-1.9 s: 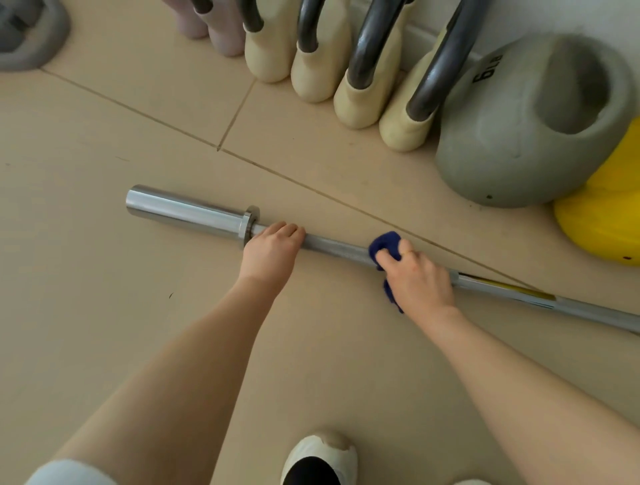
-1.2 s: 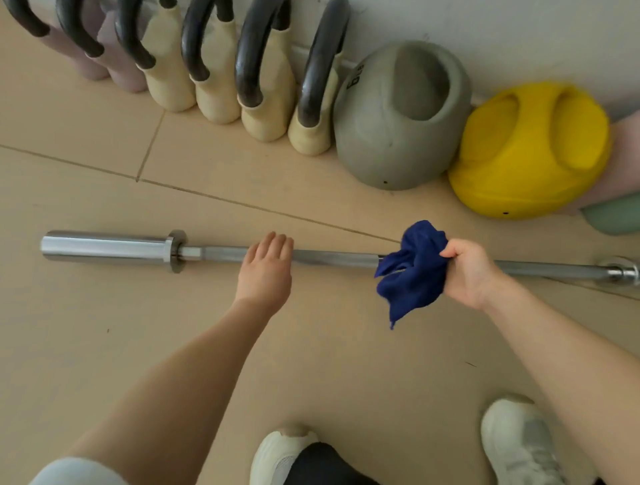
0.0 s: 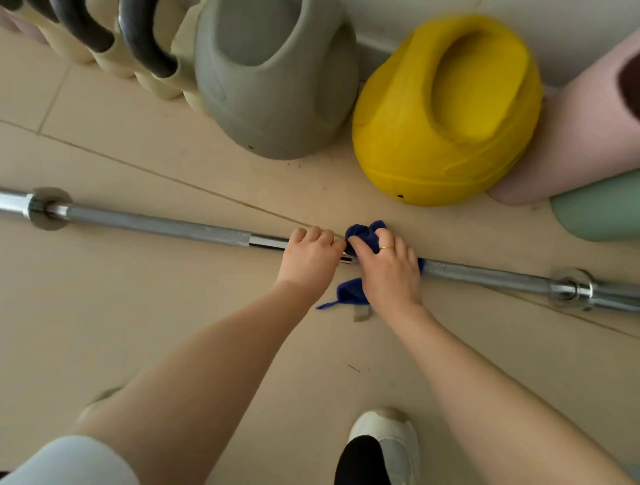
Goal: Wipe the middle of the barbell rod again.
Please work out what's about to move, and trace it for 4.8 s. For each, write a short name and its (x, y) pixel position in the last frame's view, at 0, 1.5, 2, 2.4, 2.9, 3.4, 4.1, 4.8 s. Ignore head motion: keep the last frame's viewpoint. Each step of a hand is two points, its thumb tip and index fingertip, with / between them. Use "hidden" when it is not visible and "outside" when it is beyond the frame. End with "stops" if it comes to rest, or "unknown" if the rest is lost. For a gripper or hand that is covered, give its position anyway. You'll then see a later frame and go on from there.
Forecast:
dark blue towel: (360, 255) (411, 252) (481, 295) (491, 300) (422, 284) (386, 276) (412, 233) (396, 234)
steel barbell rod: (298, 247) (299, 252) (300, 258) (301, 257) (296, 258) (297, 260) (303, 232) (302, 234)
left hand: (320, 286)/(326, 267) (329, 255)/(330, 243) (353, 261)/(353, 252) (339, 269)/(345, 262) (315, 284)/(333, 269) (313, 291)/(330, 280) (326, 268)/(333, 245) (319, 263)/(332, 248)
right hand: (368, 271)/(359, 242) (421, 266)/(413, 249) (501, 285)/(497, 266) (516, 288)/(509, 271) (436, 272)/(431, 259) (396, 271)/(391, 258) (403, 263)/(400, 245) (393, 267)/(386, 249)

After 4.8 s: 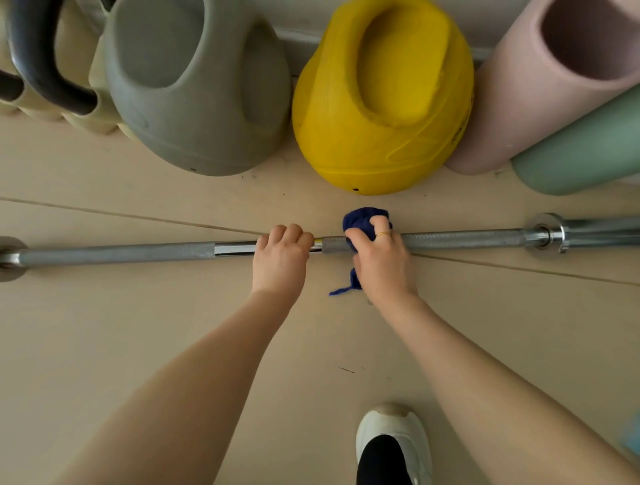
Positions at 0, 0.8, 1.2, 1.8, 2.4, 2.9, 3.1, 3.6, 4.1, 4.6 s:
dark blue towel: (362, 228) (504, 253) (488, 257) (427, 276) (382, 302) (394, 293) (365, 270) (418, 275) (479, 264) (483, 285)
steel barbell rod: (268, 247) (272, 250) (270, 252) (267, 290) (269, 295) (270, 296) (268, 295) (268, 282) (270, 294) (271, 316)
left hand: (292, 272)/(301, 255) (317, 279)/(332, 259) (326, 254)/(331, 237) (309, 329)/(304, 296) (312, 295)/(309, 282) (310, 293)/(306, 282) (309, 290)/(305, 281) (308, 278)/(307, 271) (349, 289)/(349, 267) (342, 308)/(345, 290)
right hand: (365, 262)/(355, 245) (522, 241)/(518, 224) (507, 245)/(500, 228) (436, 298)/(429, 280) (392, 282)/(390, 270) (404, 283)/(401, 271) (367, 288)/(363, 271) (429, 280)/(425, 270) (472, 301)/(466, 284) (477, 319)/(473, 306)

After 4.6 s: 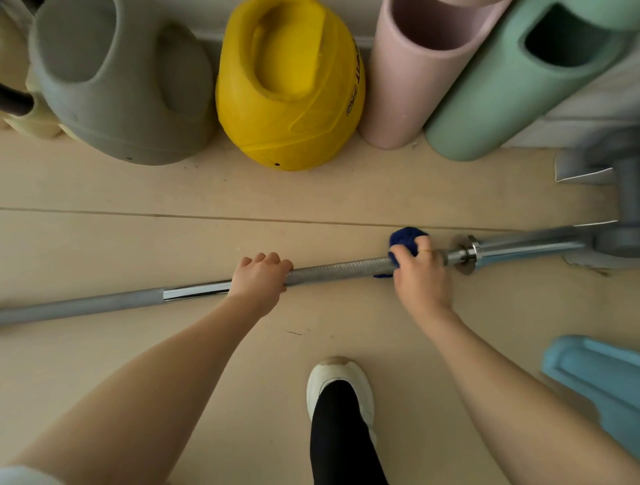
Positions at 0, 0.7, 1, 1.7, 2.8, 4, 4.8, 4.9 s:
dark blue towel: (405, 242) (349, 270) (326, 259) (278, 296) (308, 298) (429, 284) (365, 317) (397, 311)
steel barbell rod: (217, 288) (218, 288) (218, 292) (221, 301) (218, 305) (221, 314) (221, 331) (221, 329)
left hand: (284, 276)/(288, 261) (282, 273)/(288, 261) (260, 287)/(263, 266) (241, 293)/(250, 292) (244, 296)/(253, 290) (311, 292)/(320, 278) (311, 308)/(323, 293) (310, 305)/(323, 291)
right hand: (402, 272)/(399, 262) (363, 265)/(353, 252) (325, 278)/(320, 261) (282, 294)/(283, 274) (317, 305)/(312, 289) (438, 282)/(432, 263) (379, 308)/(362, 292) (405, 294)/(396, 282)

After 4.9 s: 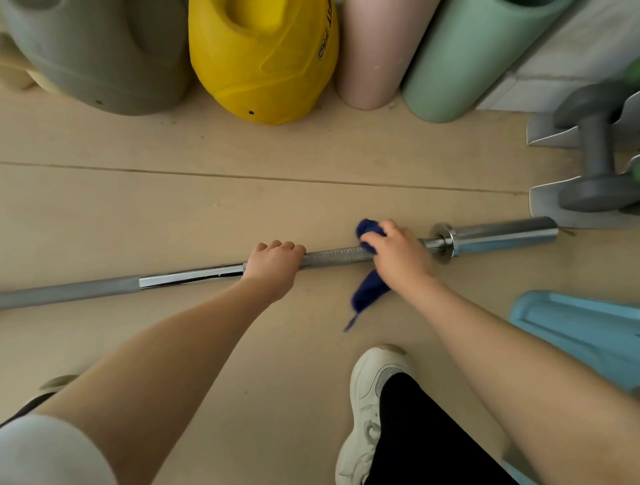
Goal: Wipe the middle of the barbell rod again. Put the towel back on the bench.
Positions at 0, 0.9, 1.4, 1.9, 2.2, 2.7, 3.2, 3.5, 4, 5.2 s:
dark blue towel: (370, 264) (253, 254) (283, 216) (301, 220) (294, 229) (383, 182) (282, 197) (272, 181) (236, 67) hidden
steel barbell rod: (194, 276) (190, 270) (185, 246) (185, 224) stops
left hand: (285, 258)/(299, 246) (246, 265)/(237, 243) (241, 232)/(237, 224) (222, 223)/(234, 210) (222, 222)/(235, 209) (222, 221)/(235, 209) (223, 206)/(230, 188) (246, 90)/(269, 74) (233, 31)/(179, 7) unknown
right hand: (378, 245)/(370, 237) (260, 257)/(246, 247) (286, 238)/(275, 218) (315, 221)/(306, 193) (316, 238)/(297, 215) (378, 213)/(374, 188) (296, 163)/(295, 168) (299, 143)/(280, 132) (299, 44)/(308, 45) unknown

